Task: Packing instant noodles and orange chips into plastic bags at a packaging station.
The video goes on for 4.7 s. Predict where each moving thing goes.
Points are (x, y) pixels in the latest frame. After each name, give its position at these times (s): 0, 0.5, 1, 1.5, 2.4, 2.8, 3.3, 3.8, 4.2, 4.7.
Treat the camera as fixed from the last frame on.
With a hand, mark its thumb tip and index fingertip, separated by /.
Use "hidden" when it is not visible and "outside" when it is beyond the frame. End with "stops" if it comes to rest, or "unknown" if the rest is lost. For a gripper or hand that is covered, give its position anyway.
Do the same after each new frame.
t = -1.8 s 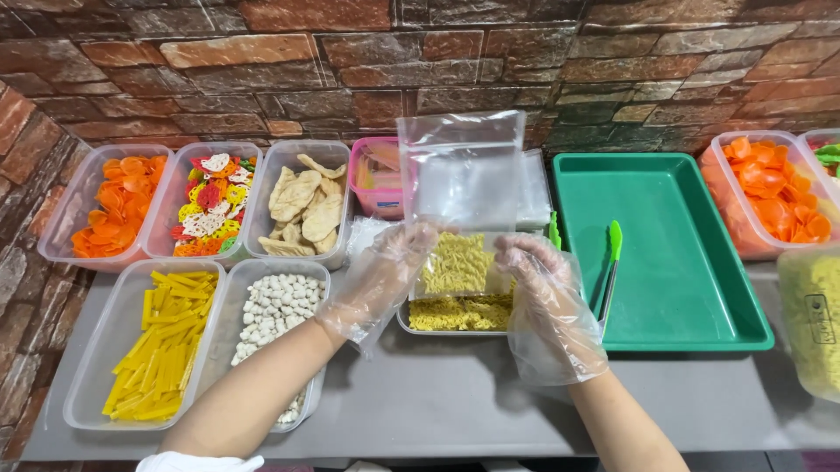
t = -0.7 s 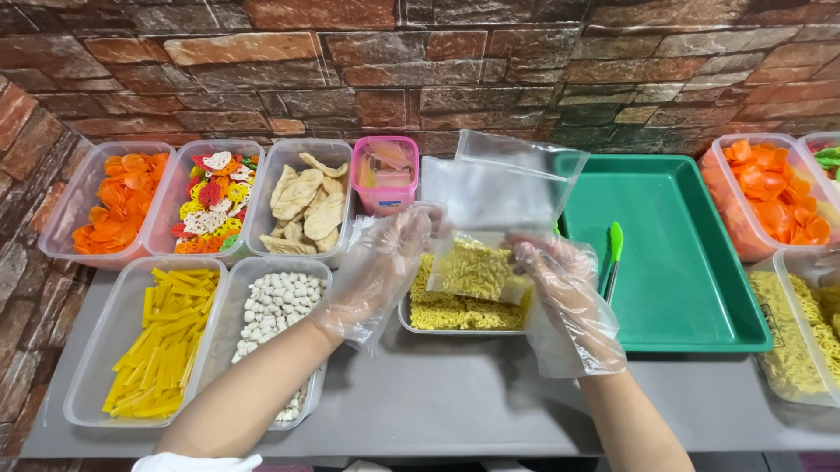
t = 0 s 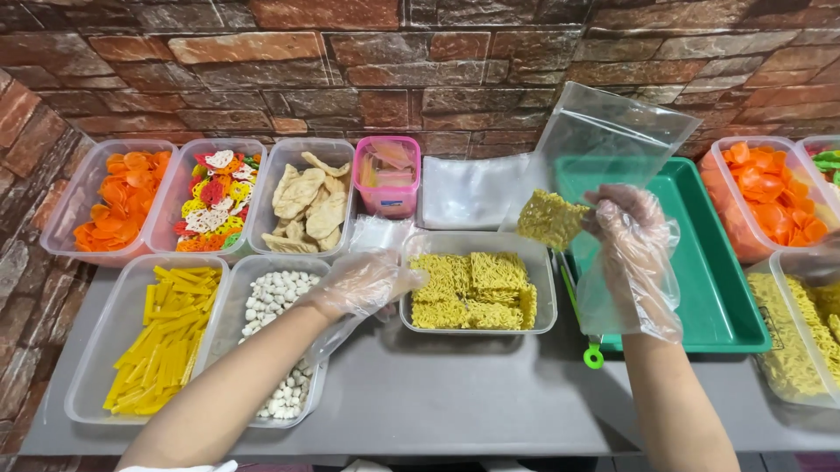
clear zip bag with noodle block: (597, 168) (549, 188) (541, 190) (528, 202) (519, 211) (521, 214) stops
clear tub of instant noodle blocks: (476, 283) (475, 284) (452, 264) (373, 234) (86, 275) outside outside outside outside outside
left hand: (428, 246)/(409, 242) (429, 260)/(409, 254) (392, 270)/(373, 264) (318, 262)/(315, 261) (55, 342)/(64, 363) outside outside outside outside outside
right hand: (601, 200)/(605, 189) (565, 202)/(567, 191) (555, 207)/(557, 201) (546, 214)/(551, 205) (544, 226)/(547, 219) (546, 227)/(548, 219) stops

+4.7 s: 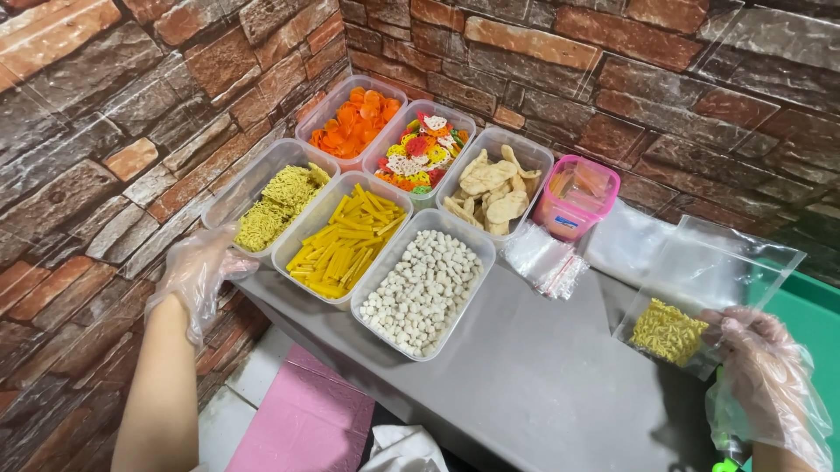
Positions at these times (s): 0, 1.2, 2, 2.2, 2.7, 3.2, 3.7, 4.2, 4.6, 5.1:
clear zip bag with noodle block: (702, 298) (706, 302) (702, 301) (700, 300) (701, 300) (699, 298) (701, 297) (708, 301) (714, 297) (743, 295)
clear tub of instant noodle blocks: (269, 202) (246, 207) stops
clear tub of orange chips: (352, 121) (352, 121) (349, 119) (349, 119) (354, 120) (345, 109) (360, 87) (449, 131) (534, 180) (609, 277)
left hand: (239, 232)/(235, 233) (332, 117)/(334, 125) (323, 102)/(327, 101) (326, 94)/(323, 112) (328, 120)/(325, 103) (325, 128)/(325, 130) (336, 123)/(342, 123) (403, 153)/(397, 159) (483, 188)/(473, 195) (547, 262)/(532, 265)
right hand: (724, 321)/(731, 318) (730, 325)/(734, 320) (726, 324)/(731, 316) (721, 321)/(728, 316) (726, 323)/(730, 317) (725, 321)/(730, 315) (728, 321)/(732, 314) (737, 326)/(740, 319) (740, 319)/(744, 312) (755, 315)/(761, 308)

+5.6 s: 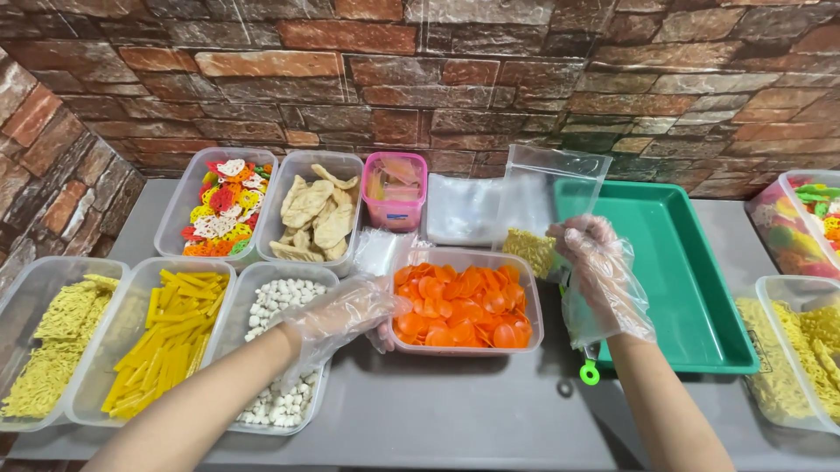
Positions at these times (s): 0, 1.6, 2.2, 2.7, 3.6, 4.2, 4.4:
clear zip bag with noodle block: (545, 214) (461, 218) (469, 233) (451, 263) (411, 266) (405, 265) (403, 265)
green-tipped metal tongs: (587, 344) (587, 344) (587, 344) (587, 344) (587, 344) (602, 304) (620, 275)
left hand: (400, 303)/(399, 314) (505, 282)/(442, 164) (499, 278)/(479, 196) (497, 317)/(502, 251) (433, 305)/(419, 216) (425, 304)/(414, 233) (421, 298)/(420, 222)
right hand: (566, 227)/(569, 220) (487, 309)/(482, 289) (487, 277)/(476, 260) (498, 293)/(495, 266) (551, 288)/(587, 246) (564, 288)/(631, 236) (587, 296)/(620, 227)

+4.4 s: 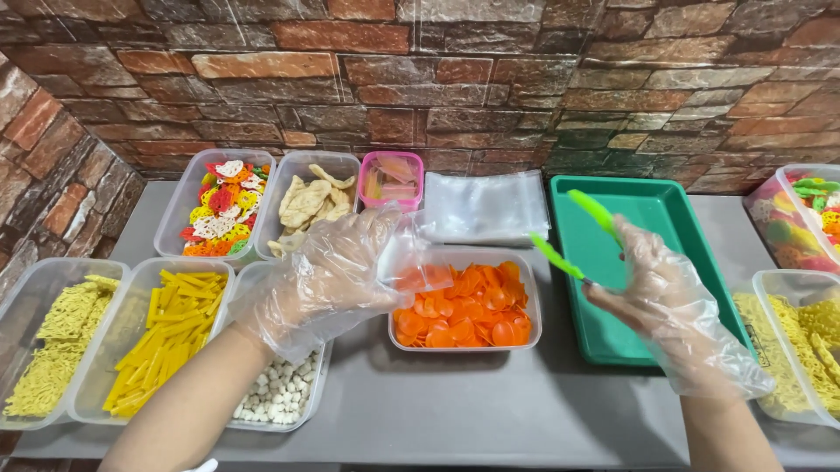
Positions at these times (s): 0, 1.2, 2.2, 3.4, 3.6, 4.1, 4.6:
clear zip bag with noodle block: (400, 260) (404, 277) stops
green-tipped metal tongs: (617, 269) (592, 280) (614, 280) (565, 282) (564, 281) (579, 276) (590, 269)
left hand: (418, 293)/(417, 218) (430, 323)/(420, 243) (404, 317)/(431, 243) (425, 332)/(426, 248) (427, 329)/(425, 252) (427, 340)/(424, 252) (423, 318)/(439, 251)
right hand: (584, 290)/(616, 221) (548, 297)/(528, 286) (579, 289)/(536, 259) (531, 305)/(504, 288) (526, 304)/(502, 288) (544, 296)/(520, 283) (570, 277)/(530, 269)

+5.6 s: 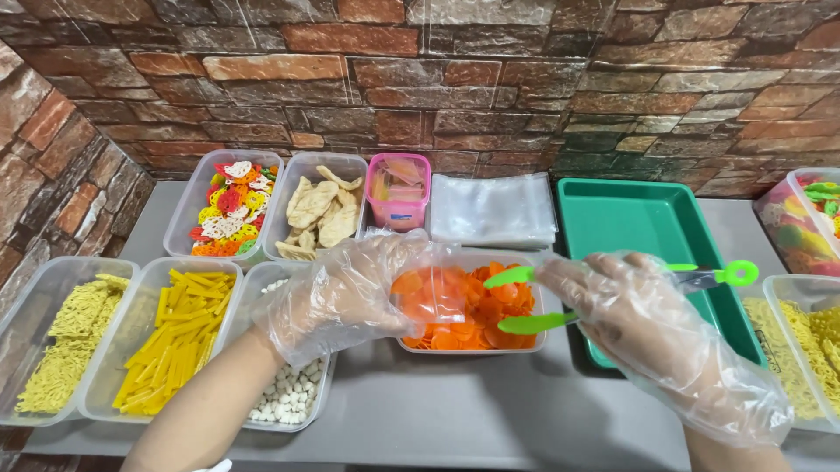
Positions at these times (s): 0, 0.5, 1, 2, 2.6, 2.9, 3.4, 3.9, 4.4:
green-tipped metal tongs: (619, 287) (547, 301) (586, 291) (599, 265) (590, 283) (591, 283) (569, 285) (620, 272) (578, 268)
left hand: (419, 324)/(454, 254) (426, 338)/(438, 268) (432, 339)/(443, 263) (424, 324)/(459, 256) (433, 337)/(441, 265) (434, 330)/(441, 259) (432, 327)/(438, 256) (424, 323)/(447, 256) (423, 324)/(451, 251)
right hand: (591, 293)/(540, 270) (520, 327)/(491, 310) (547, 313)/(524, 301) (561, 279)/(533, 247) (552, 304)/(535, 291) (550, 301)/(539, 298) (530, 312)/(529, 310) (574, 273)/(543, 263) (542, 280)/(510, 255)

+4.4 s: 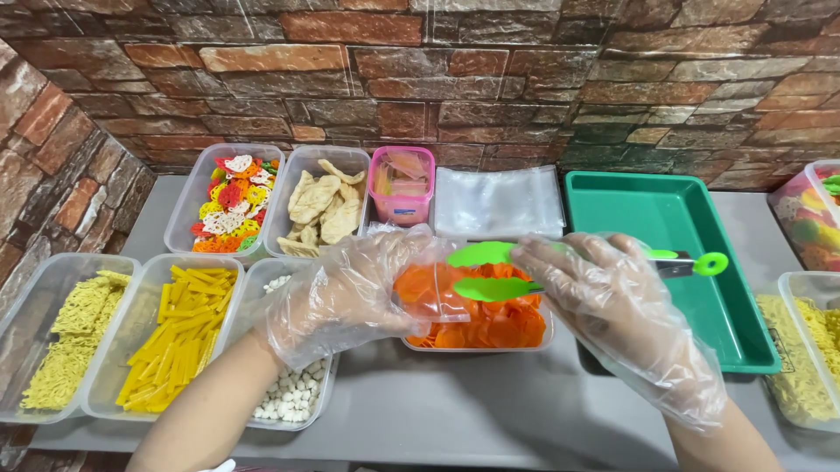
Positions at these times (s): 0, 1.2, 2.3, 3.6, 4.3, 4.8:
green-tipped metal tongs: (587, 267) (614, 278) (591, 292) (586, 266) (636, 282) (607, 306)
left hand: (425, 325)/(454, 249) (431, 318)/(450, 252) (424, 319)/(476, 253) (425, 323)/(461, 247) (436, 308)/(453, 259) (437, 308)/(455, 248)
right hand: (549, 279)/(516, 253) (570, 282)/(537, 268) (551, 310)/(524, 289) (554, 274)/(507, 264) (594, 267)/(663, 263) (567, 286)/(625, 309)

